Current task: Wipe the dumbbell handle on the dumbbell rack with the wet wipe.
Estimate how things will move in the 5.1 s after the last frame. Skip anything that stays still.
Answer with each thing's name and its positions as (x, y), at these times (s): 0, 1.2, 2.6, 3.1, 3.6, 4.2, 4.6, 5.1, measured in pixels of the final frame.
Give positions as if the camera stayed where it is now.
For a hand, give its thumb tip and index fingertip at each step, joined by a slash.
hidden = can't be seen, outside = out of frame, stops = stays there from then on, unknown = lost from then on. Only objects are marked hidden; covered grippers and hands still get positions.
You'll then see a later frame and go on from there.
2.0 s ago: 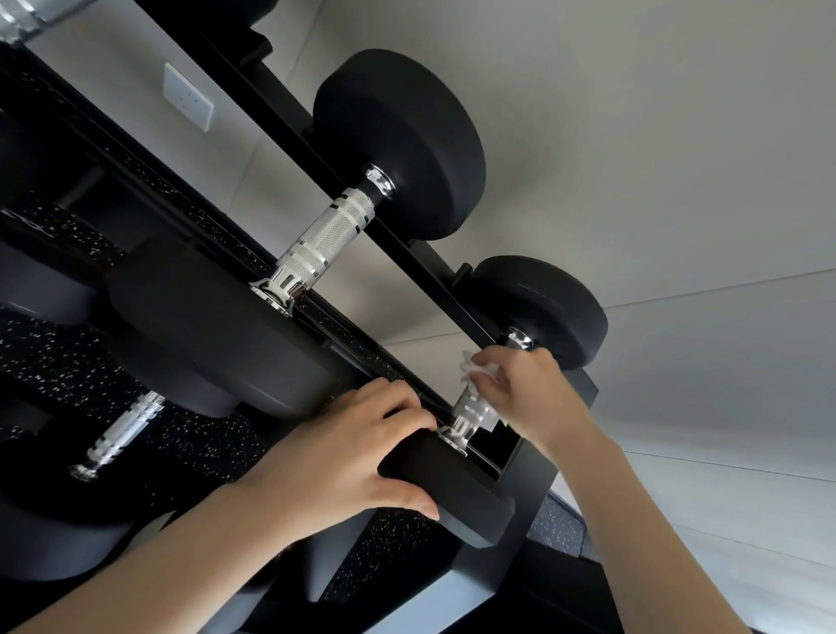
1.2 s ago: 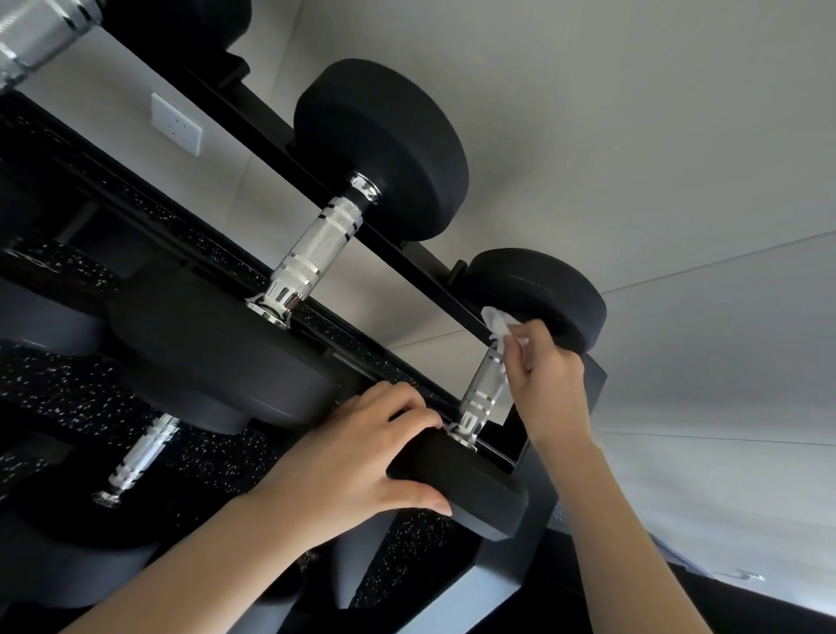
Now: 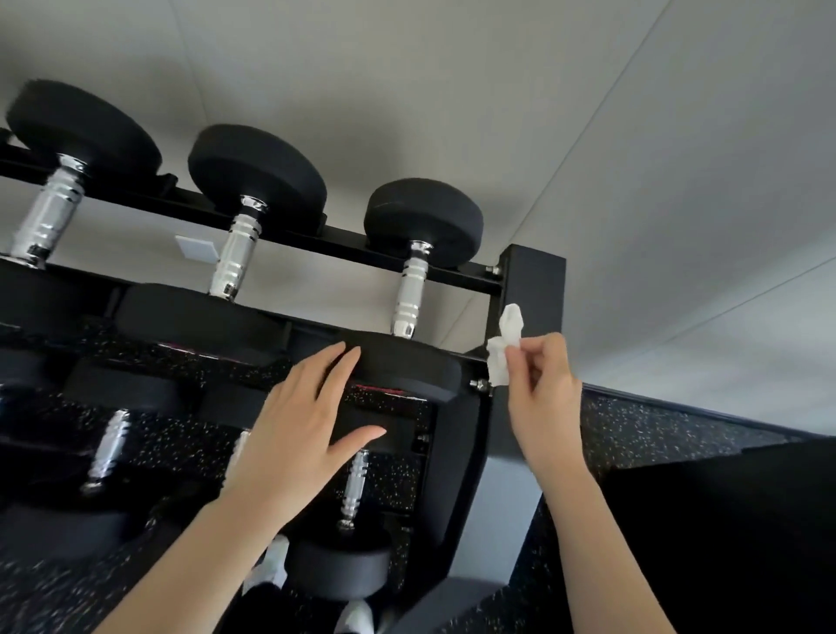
white wet wipe: (504, 344) (383, 531) (357, 454) (355, 454) (354, 461) (355, 523) (356, 514) (360, 504)
left hand: (381, 421)/(351, 352) (346, 597)/(328, 557) (342, 584)/(332, 540) stops
right hand: (510, 348)/(516, 352) (389, 535)/(391, 533) (367, 459)/(366, 452) (365, 457)/(364, 454) (365, 463)/(362, 462) (356, 525)/(354, 523) (356, 510)/(357, 509) (361, 502)/(362, 502)

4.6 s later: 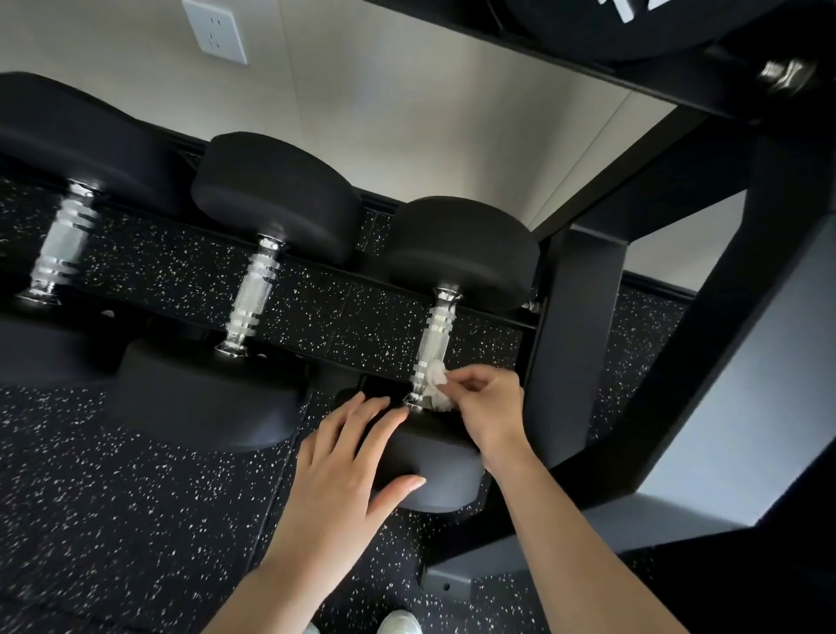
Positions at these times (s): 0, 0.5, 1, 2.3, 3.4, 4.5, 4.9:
white wet wipe: (438, 384) (444, 371) (454, 327) (452, 357) (436, 393) (429, 393) (412, 385)
left hand: (418, 472)/(402, 413) (417, 472)/(401, 411) (418, 470)/(402, 412) (419, 467)/(404, 411) (417, 469)/(401, 414) (413, 475)/(402, 411) (400, 468)/(381, 401)
right hand: (437, 380)/(439, 376) (445, 370)/(449, 366) (453, 329)/(458, 322) (440, 379)/(440, 351) (432, 399)/(444, 397) (418, 404)/(413, 395) (405, 390)/(397, 388)

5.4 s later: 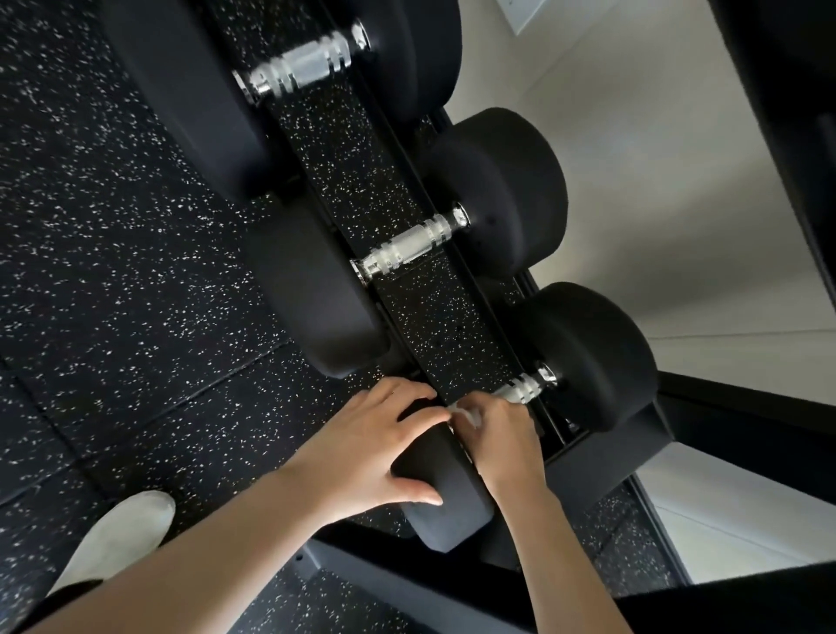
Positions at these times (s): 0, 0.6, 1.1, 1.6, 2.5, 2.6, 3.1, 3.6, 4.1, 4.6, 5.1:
white wet wipe: (468, 416) (492, 385) (525, 367) (537, 383) (453, 329) (439, 290) (462, 219) (399, 248) (373, 277) (381, 278) (403, 266)
left hand: (439, 494)/(449, 410) (439, 493)/(444, 412) (441, 493)/(447, 411) (442, 493)/(441, 412) (334, 315)/(342, 242) (324, 300)/(336, 233) (316, 293)/(342, 233) stops
right hand: (451, 408)/(451, 403) (489, 378)/(490, 381) (524, 364)/(532, 354) (541, 386)/(548, 394) (455, 324)/(458, 326) (445, 283)/(447, 287) (468, 219)/(472, 226) (398, 245)/(404, 241) (369, 277)/(382, 277) (371, 279)/(383, 275) (403, 269)/(412, 261)

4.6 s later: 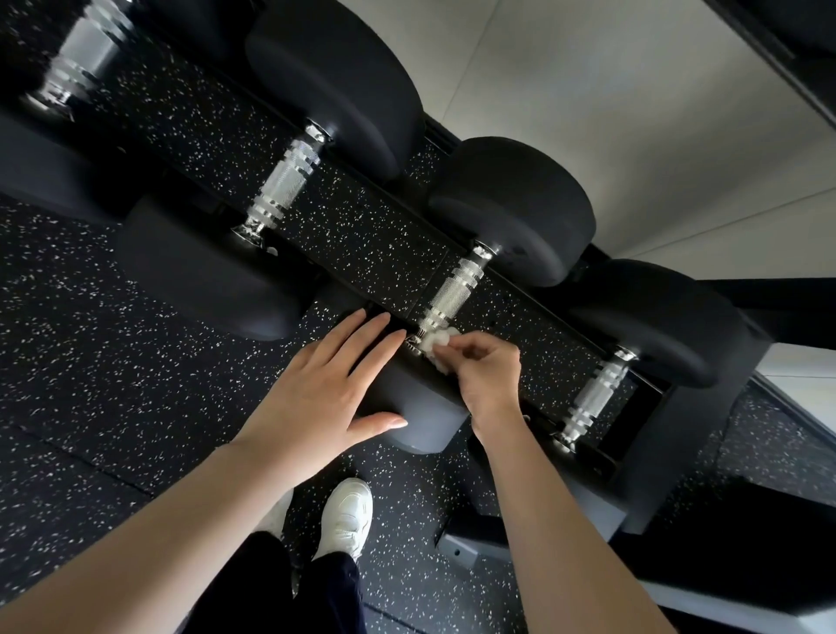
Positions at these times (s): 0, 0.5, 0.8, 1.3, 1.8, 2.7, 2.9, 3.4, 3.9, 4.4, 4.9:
white wet wipe: (439, 345) (452, 325) (481, 281) (490, 271) (483, 274) (451, 325) (443, 336) (431, 342) (417, 330) (417, 323) (415, 313)
left hand: (403, 411)/(393, 335) (403, 411)/(394, 335) (404, 410)/(394, 336) (405, 410)/(394, 336) (404, 410)/(395, 335) (406, 410)/(393, 336) (403, 410)/(395, 335) (402, 412)/(396, 338) (383, 402)/(376, 321) (386, 403)/(380, 310) (387, 403)/(379, 313)
right hand: (429, 348)/(440, 344) (453, 325)/(460, 319) (483, 280)/(491, 276) (489, 277)/(498, 273) (478, 283)/(491, 282) (441, 341)/(455, 329) (433, 352)/(447, 341) (428, 349)/(432, 343) (407, 333)/(408, 325) (395, 321)/(404, 316) (407, 307)/(416, 300)

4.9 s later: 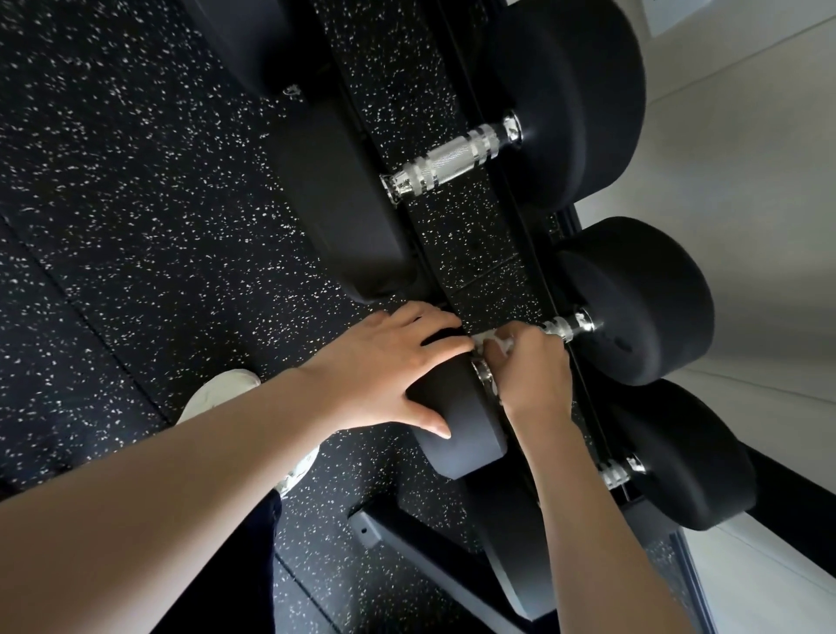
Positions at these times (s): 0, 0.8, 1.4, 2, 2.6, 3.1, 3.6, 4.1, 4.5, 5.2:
white wet wipe: (492, 342) (564, 311) (570, 331) (550, 326) (506, 132) (473, 131) (402, 177) (419, 197) (465, 174) (504, 162)
left hand: (452, 427)/(477, 334) (455, 426)/(467, 340) (454, 429)/(467, 337) (407, 329)/(409, 231) (346, 224)/(370, 158) stops
right hand: (491, 334)/(497, 329) (565, 307)/(572, 301) (579, 335)/(580, 341) (559, 320)/(561, 326) (509, 136)/(511, 136) (477, 138)/(482, 136) (403, 177)/(409, 178) (419, 199)/(425, 199) (466, 182)/(474, 175) (493, 163)/(510, 163)

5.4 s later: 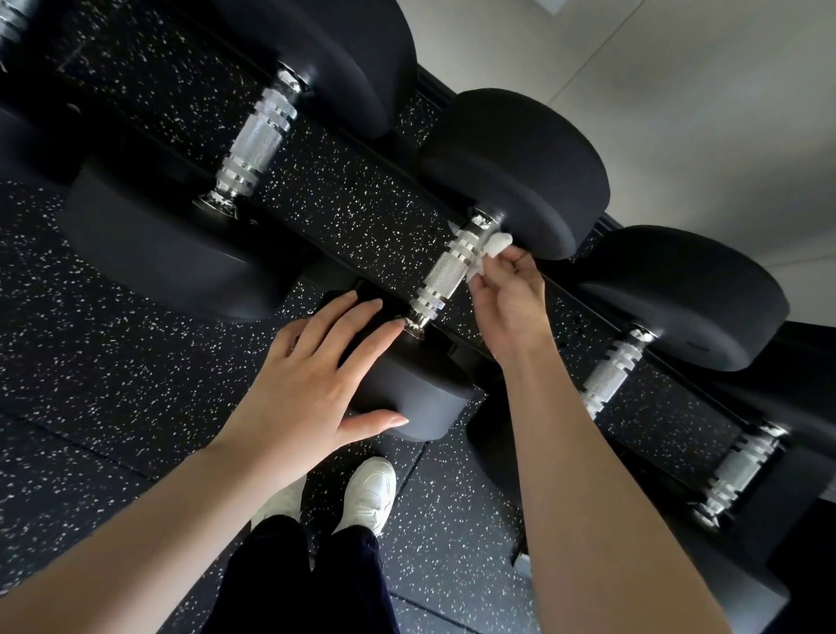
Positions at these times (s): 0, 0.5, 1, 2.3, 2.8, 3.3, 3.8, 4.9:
white wet wipe: (490, 250) (475, 264) (439, 322) (406, 307) (415, 296) (428, 265) (449, 218) (344, 204)
left hand: (403, 406)/(390, 324) (399, 406)/(388, 323) (399, 405)/(388, 321) (377, 410)/(365, 291) (374, 404)/(361, 291) (372, 404)/(361, 292) (375, 407)/(360, 295) (217, 313)/(196, 241)
right hand: (476, 256)/(493, 249) (461, 280)/(478, 267) (429, 331)/(443, 321) (388, 308)/(394, 306) (392, 298)/(403, 291) (421, 257)/(431, 250) (454, 209)/(469, 206) (352, 204)/(371, 214)

